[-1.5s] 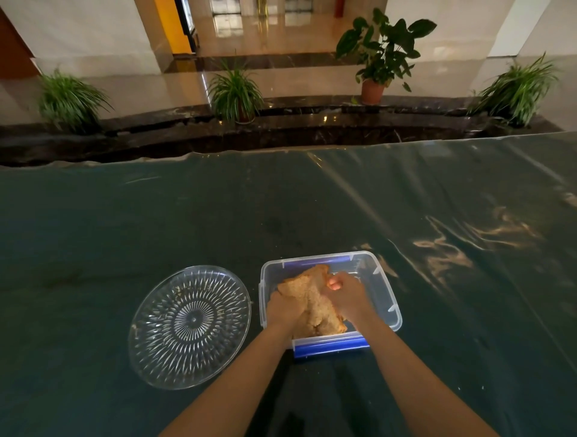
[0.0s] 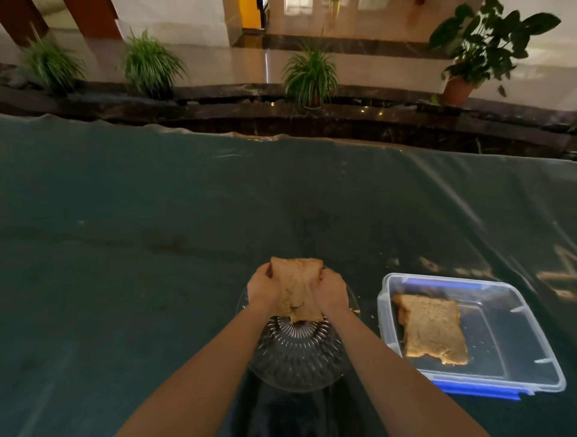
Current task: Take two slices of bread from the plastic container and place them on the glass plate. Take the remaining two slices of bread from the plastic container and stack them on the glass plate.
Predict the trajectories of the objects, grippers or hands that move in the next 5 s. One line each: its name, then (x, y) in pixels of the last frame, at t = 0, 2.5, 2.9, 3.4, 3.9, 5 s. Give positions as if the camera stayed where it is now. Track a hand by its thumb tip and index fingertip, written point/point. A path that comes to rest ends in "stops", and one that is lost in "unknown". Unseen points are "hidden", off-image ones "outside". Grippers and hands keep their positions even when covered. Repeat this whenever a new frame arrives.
pair of brown bread slices: (296, 288) (300, 259) stops
pair of brown bread slices: (433, 329) (420, 326) (439, 318) (406, 289) (302, 292) (300, 293)
left hand: (275, 272)/(271, 265) (423, 315)/(417, 314) (435, 306)/(432, 303) (393, 280)/(380, 267) (280, 286)/(277, 273) (285, 284)/(282, 270)
right hand: (316, 277)/(314, 285) (447, 318)/(449, 317) (470, 313)/(470, 314) (433, 282)/(439, 281) (319, 284)/(329, 280) (308, 280)/(312, 275)

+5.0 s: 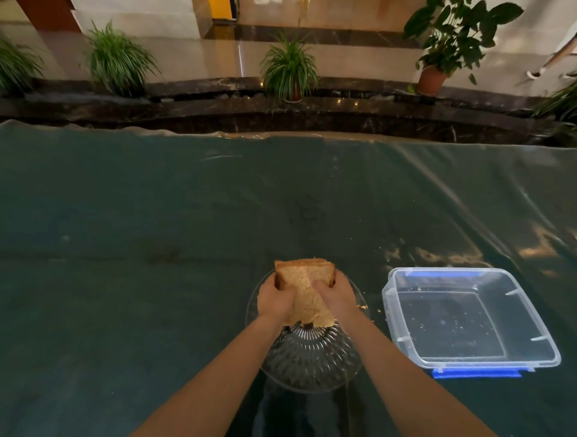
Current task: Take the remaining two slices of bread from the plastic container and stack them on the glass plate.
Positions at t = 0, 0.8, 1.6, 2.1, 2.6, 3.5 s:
pair of brown bread slices: (306, 294) (307, 285) (307, 291) (306, 299) (306, 303) (306, 310)
left hand: (293, 288)/(286, 273) (290, 281)/(286, 272) (288, 291)/(285, 285) (285, 291)/(281, 282) (285, 302)/(278, 288) (285, 308)/(276, 296)
right hand: (314, 281)/(317, 275) (313, 279)/(325, 280) (317, 287)/(327, 284) (319, 293)/(326, 286) (321, 297)/(333, 289) (330, 308)/(330, 308)

